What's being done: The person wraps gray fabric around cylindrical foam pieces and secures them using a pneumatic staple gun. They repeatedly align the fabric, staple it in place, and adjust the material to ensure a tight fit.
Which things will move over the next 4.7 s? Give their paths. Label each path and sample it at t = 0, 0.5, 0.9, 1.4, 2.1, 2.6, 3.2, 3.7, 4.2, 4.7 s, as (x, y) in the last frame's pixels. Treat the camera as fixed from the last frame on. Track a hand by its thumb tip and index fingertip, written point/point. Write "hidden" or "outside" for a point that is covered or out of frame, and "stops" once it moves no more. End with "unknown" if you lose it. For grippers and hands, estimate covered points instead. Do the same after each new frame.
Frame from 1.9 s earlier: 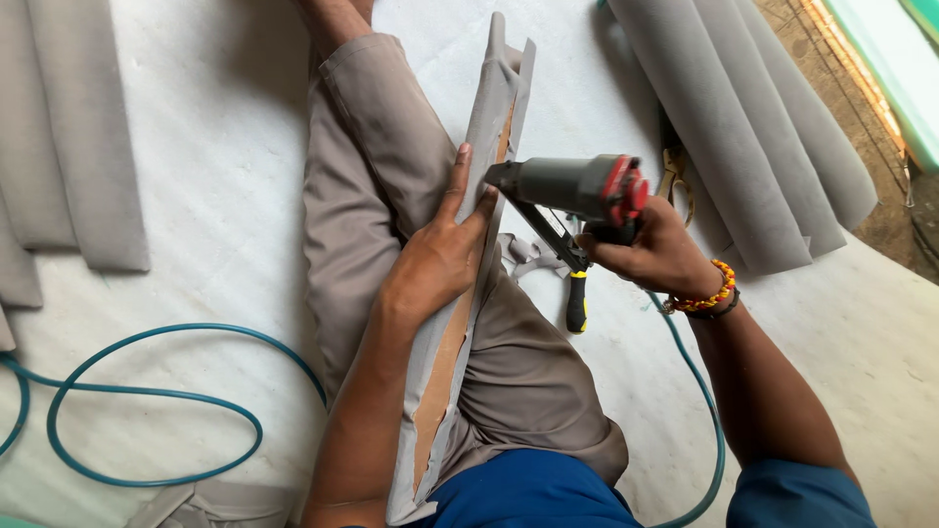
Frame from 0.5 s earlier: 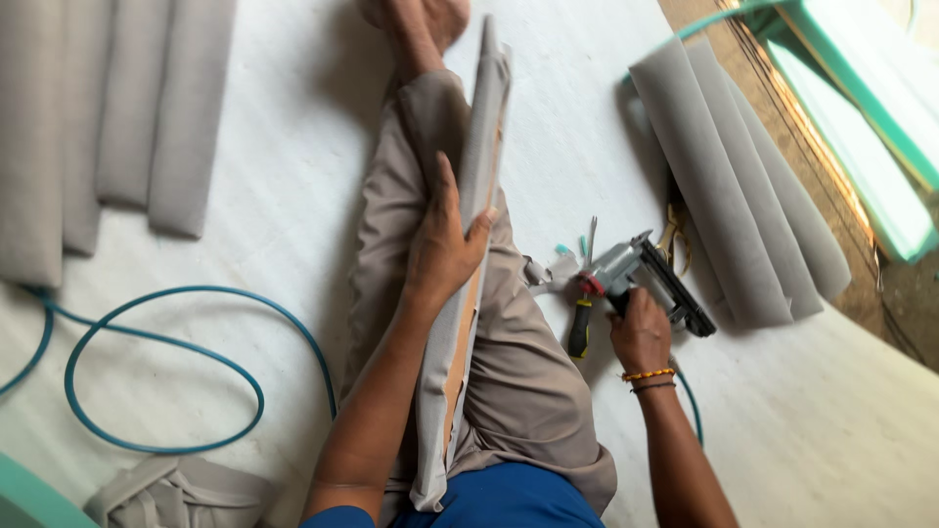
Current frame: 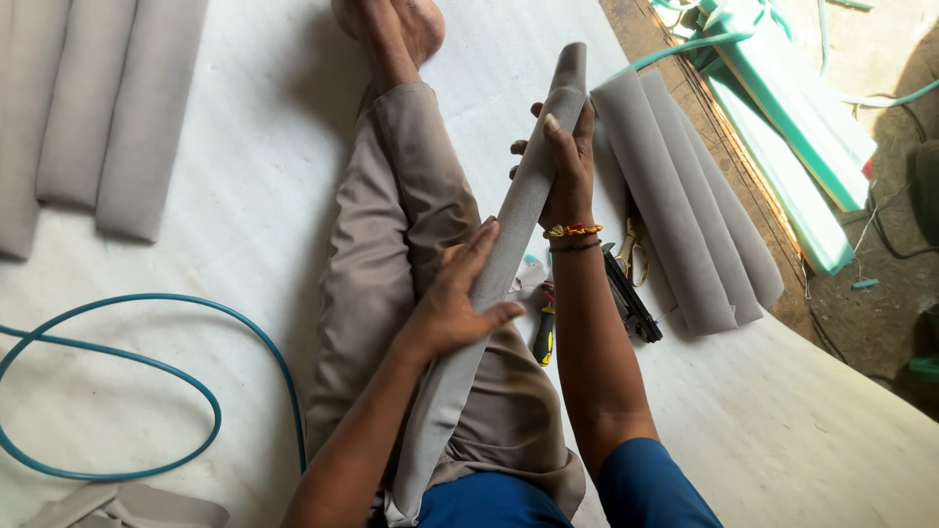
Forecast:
gray fabric-wrapped padded board: (494, 276) (477, 252) (483, 231) (481, 236) (472, 253) (477, 276) (474, 277) (475, 276) (477, 277) (482, 286)
gray and red pneumatic staple gun: (622, 293) (622, 293) (622, 293) (622, 293) (599, 277) (615, 269) (550, 252) (551, 264) (611, 281) (619, 280)
left hand: (512, 305)/(489, 224) (458, 248)/(465, 197) (474, 244)/(470, 192) (489, 252)/(484, 193) (483, 270)/(497, 209) (469, 267)/(497, 218) (480, 264)/(499, 232) (487, 254)/(473, 192) (499, 280)/(453, 206) (486, 327)/(464, 261)
right hand: (553, 124)/(576, 89) (511, 103)/(513, 77) (498, 93)/(509, 65) (490, 106)/(508, 83) (581, 293)/(607, 280) (612, 302)/(628, 285) (574, 285)/(573, 268) (570, 301)/(567, 286) (601, 316)/(616, 290) (567, 220)/(599, 187)

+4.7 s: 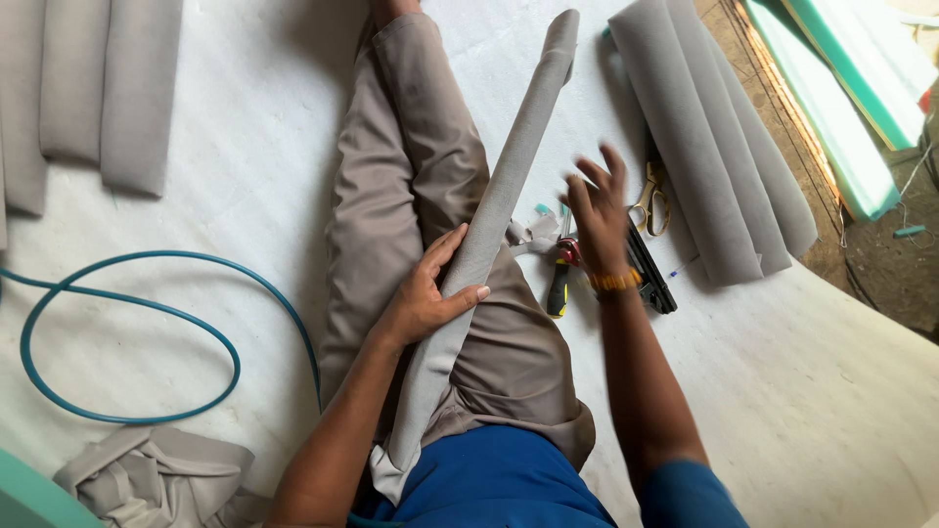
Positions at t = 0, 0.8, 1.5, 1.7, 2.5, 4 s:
gray fabric-wrapped padded board: (480, 249) (487, 198) (483, 194) (489, 188) (461, 202) (436, 208)
left hand: (483, 291)/(462, 223) (498, 303)/(458, 186) (455, 209)/(462, 164) (466, 206)/(462, 158) (456, 217)/(447, 160) (428, 232)/(410, 180)
right hand: (570, 179)/(606, 144) (540, 65)/(552, 32) (512, 67)/(542, 38) (500, 60)/(533, 31) (467, 218)/(466, 217) (444, 187)/(442, 204)

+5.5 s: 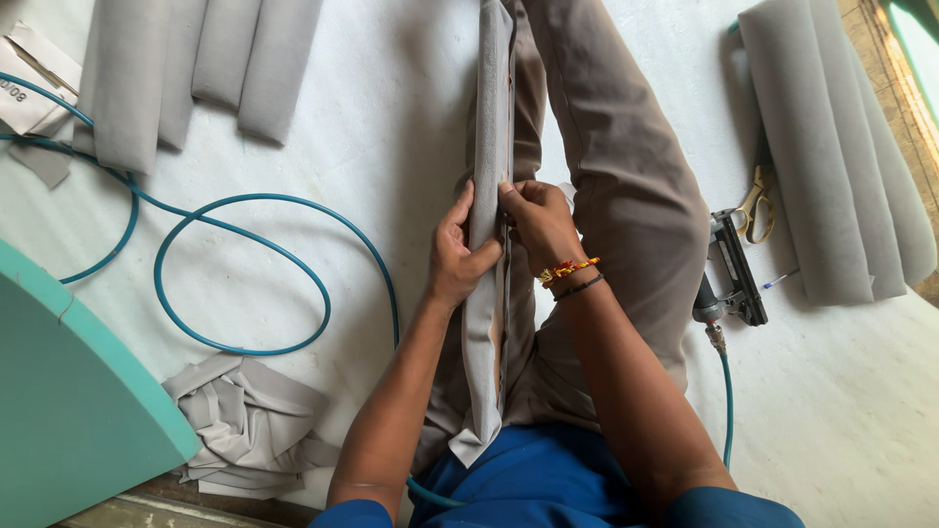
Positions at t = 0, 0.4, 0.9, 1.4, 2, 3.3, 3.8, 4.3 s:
gray and red pneumatic staple gun: (728, 270) (728, 270) (728, 270) (728, 270) (728, 270) (728, 270) (733, 241) (590, 161)
left hand: (492, 240)/(476, 180) (492, 245)/(485, 184) (490, 242)/(480, 187) (462, 224)/(461, 188) (482, 229)/(469, 188) (496, 233)/(491, 182) (505, 231)/(502, 191) (505, 235)/(501, 196)
right hand: (502, 183)/(497, 199) (504, 179)/(500, 203) (506, 179)/(496, 210) (500, 199)/(505, 217) (506, 197)/(502, 217) (722, 219)/(732, 225) (723, 267)/(751, 257) (620, 221)/(615, 209)

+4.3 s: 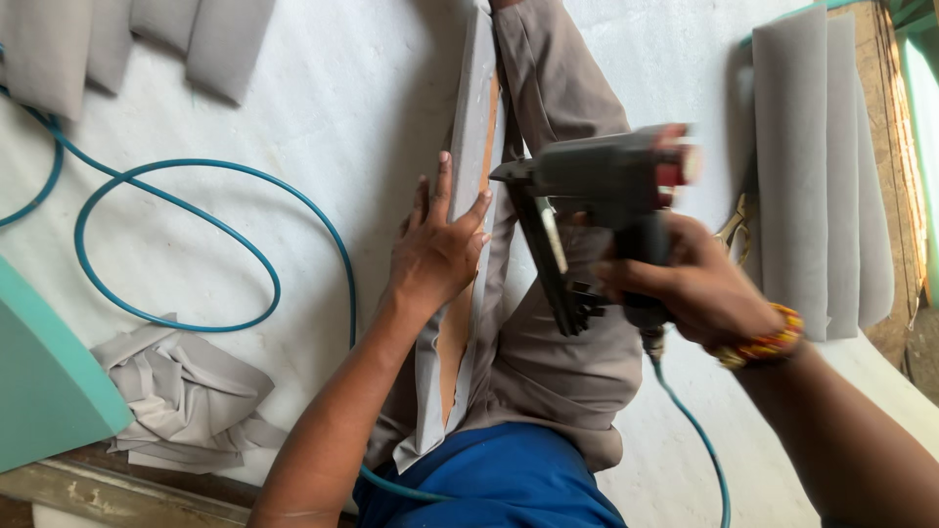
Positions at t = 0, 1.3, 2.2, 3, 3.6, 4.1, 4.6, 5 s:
gray fabric-wrapped padded board: (464, 235) (469, 233) (477, 234) (481, 230) (502, 220) (533, 179) (534, 181) (525, 170)
gray and red pneumatic staple gun: (599, 205) (544, 220) (759, 310) (669, 319) stops
left hand: (488, 237)/(492, 193) (488, 237)/(483, 229) (434, 260)/(437, 212) (483, 292)/(467, 210) (497, 339)/(459, 256) (496, 245)/(497, 180) (514, 230)/(512, 158) (519, 243)/(521, 174)
right hand: (613, 269)/(611, 249) (553, 267)/(555, 251) (713, 339)/(753, 318) (580, 245)/(576, 222) (560, 172)/(492, 184) (577, 161)/(516, 163) (573, 167)/(519, 169) (553, 160)/(519, 169)

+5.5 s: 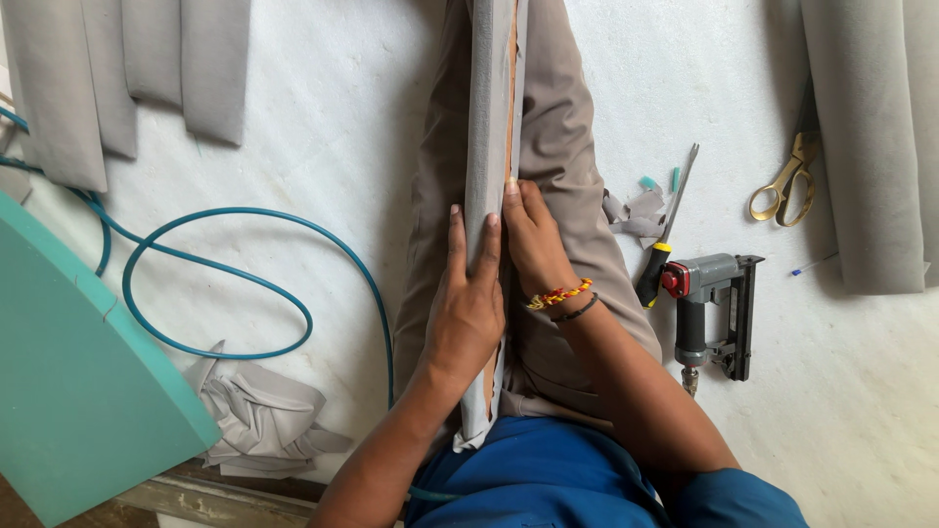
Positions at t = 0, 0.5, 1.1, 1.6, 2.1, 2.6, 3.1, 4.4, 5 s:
gray fabric-wrapped padded board: (491, 191) (482, 205) (484, 206) (481, 204) (481, 202) (486, 237) (490, 243) (473, 225) (464, 211)
gray and red pneumatic staple gun: (709, 305) (709, 305) (749, 305) (556, 262) (557, 245) (738, 299) (695, 292) stops
left hand: (495, 273)/(491, 212) (493, 273)/(490, 211) (488, 270)/(493, 214) (492, 272)/(488, 222) (488, 273)/(491, 236) (474, 298)/(442, 234) (468, 289)/(470, 233) (432, 295)/(444, 241) (455, 295)/(442, 242)
right hand: (514, 184)/(496, 190) (685, 274)/(691, 276) (725, 334)/(742, 326) (602, 298)/(574, 249) (606, 278)/(581, 233) (710, 330)/(737, 302) (587, 311)/(574, 288) (489, 171)/(505, 135) (458, 157)/(478, 121)

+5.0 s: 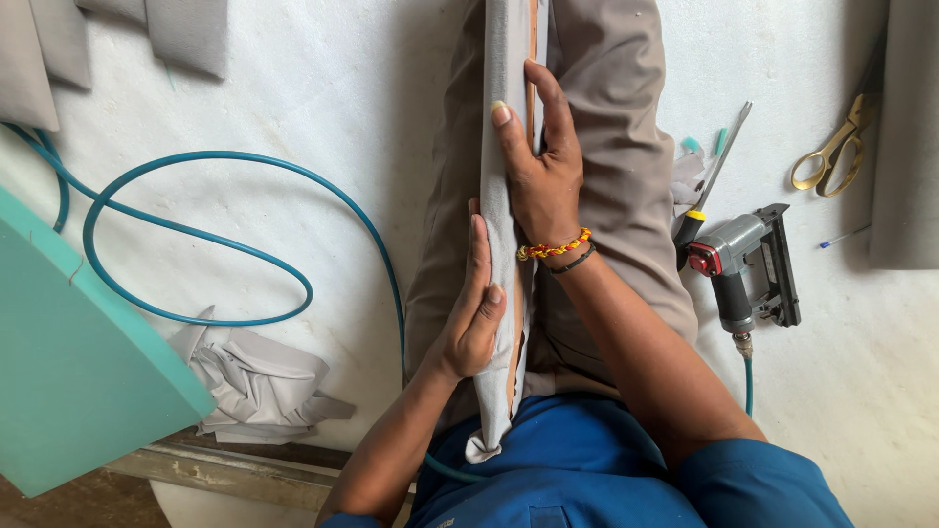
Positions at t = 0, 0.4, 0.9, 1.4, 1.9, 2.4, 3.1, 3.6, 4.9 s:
left hand: (493, 286)/(476, 219) (501, 285)/(479, 221) (493, 284)/(462, 219) (497, 284)/(463, 228) (498, 292)/(465, 219) (482, 239)/(456, 173) (504, 295)/(484, 235) (457, 239)/(434, 180) (500, 269)/(503, 208)
right hand: (502, 113)/(530, 65) (496, 133)/(519, 73) (500, 246)/(512, 230) (510, 229)/(508, 243) (510, 207)/(508, 229) (514, 205)/(512, 223) (516, 201)/(511, 227) (522, 204)/(507, 226) (508, 193)/(507, 222)

